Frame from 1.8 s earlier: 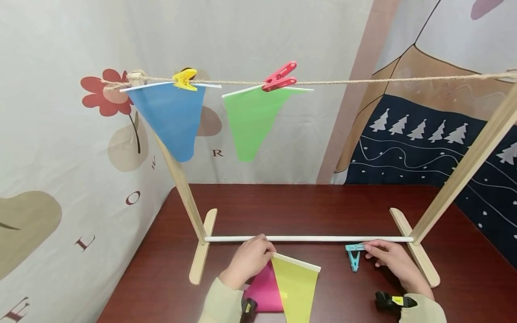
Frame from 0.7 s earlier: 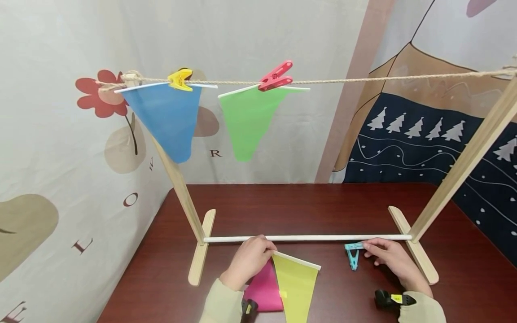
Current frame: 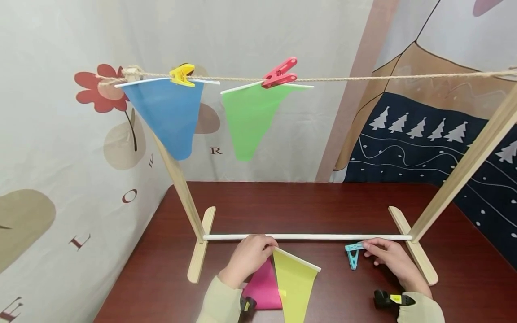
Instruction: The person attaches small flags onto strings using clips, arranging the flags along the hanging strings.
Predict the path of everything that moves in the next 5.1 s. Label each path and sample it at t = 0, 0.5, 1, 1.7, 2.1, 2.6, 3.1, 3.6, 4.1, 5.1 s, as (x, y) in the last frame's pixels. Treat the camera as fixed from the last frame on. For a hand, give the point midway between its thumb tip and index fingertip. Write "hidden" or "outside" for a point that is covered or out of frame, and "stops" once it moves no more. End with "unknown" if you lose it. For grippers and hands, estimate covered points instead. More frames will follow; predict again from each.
yellow triangular flag: (296, 282) (297, 281) (300, 278) (301, 279) (300, 278) (301, 275) (298, 268) (296, 266) (296, 265) (300, 262)
left hand: (270, 249) (270, 250) (271, 252) (272, 251) (272, 251) (269, 247) (266, 240) stops

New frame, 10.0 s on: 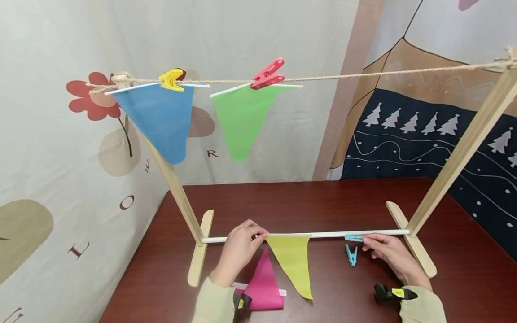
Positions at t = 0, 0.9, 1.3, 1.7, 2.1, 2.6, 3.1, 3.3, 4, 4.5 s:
yellow triangular flag: (292, 256) (293, 252) (294, 245) (294, 245) (296, 246) (298, 248) (297, 243) (299, 236) (304, 209) (309, 198)
light blue clothespin: (355, 238) (355, 236) (352, 234) (347, 233) (349, 220) (351, 210) (348, 205) (349, 199) (353, 183) (353, 166)
left hand: (261, 237) (261, 233) (259, 229) (259, 228) (261, 230) (263, 230) (263, 226) (265, 221) (272, 199) (274, 183)
right hand: (357, 240) (358, 238) (356, 235) (352, 234) (353, 223) (355, 214) (351, 208) (351, 201) (356, 184) (357, 166)

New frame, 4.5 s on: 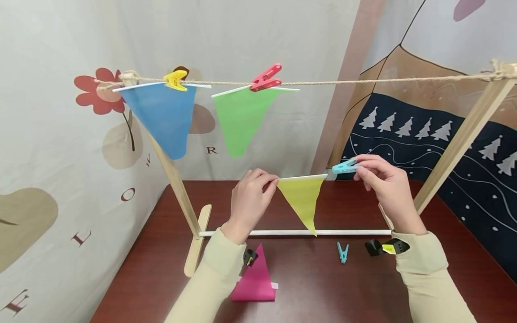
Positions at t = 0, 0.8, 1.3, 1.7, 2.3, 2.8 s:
yellow triangular flag: (303, 196) (304, 181) (307, 177) (303, 171) (310, 155) (318, 143)
light blue clothespin: (346, 167) (348, 146) (351, 135) (351, 130) (353, 117) (353, 100)
left hand: (271, 181) (270, 162) (271, 154) (266, 150) (272, 133) (282, 125)
right hand: (350, 167) (354, 147) (356, 136) (356, 132) (361, 116) (363, 99)

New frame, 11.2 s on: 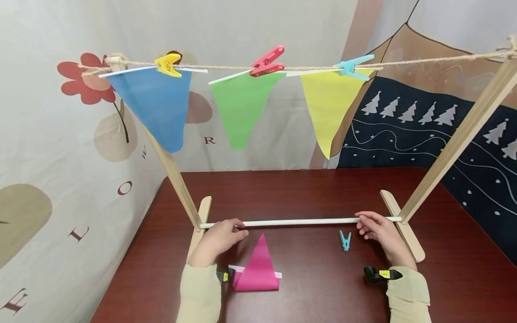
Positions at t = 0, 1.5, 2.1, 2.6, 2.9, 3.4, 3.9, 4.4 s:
pink triangular flag: (258, 270) (258, 270) (262, 268) (263, 266) (265, 257) (276, 243) (283, 249) (299, 262)
left hand: (239, 231) (252, 246) (250, 248) (253, 243) (255, 233) (264, 225) (277, 233) (296, 256)
right hand: (353, 216) (346, 224) (342, 226) (340, 229) stops

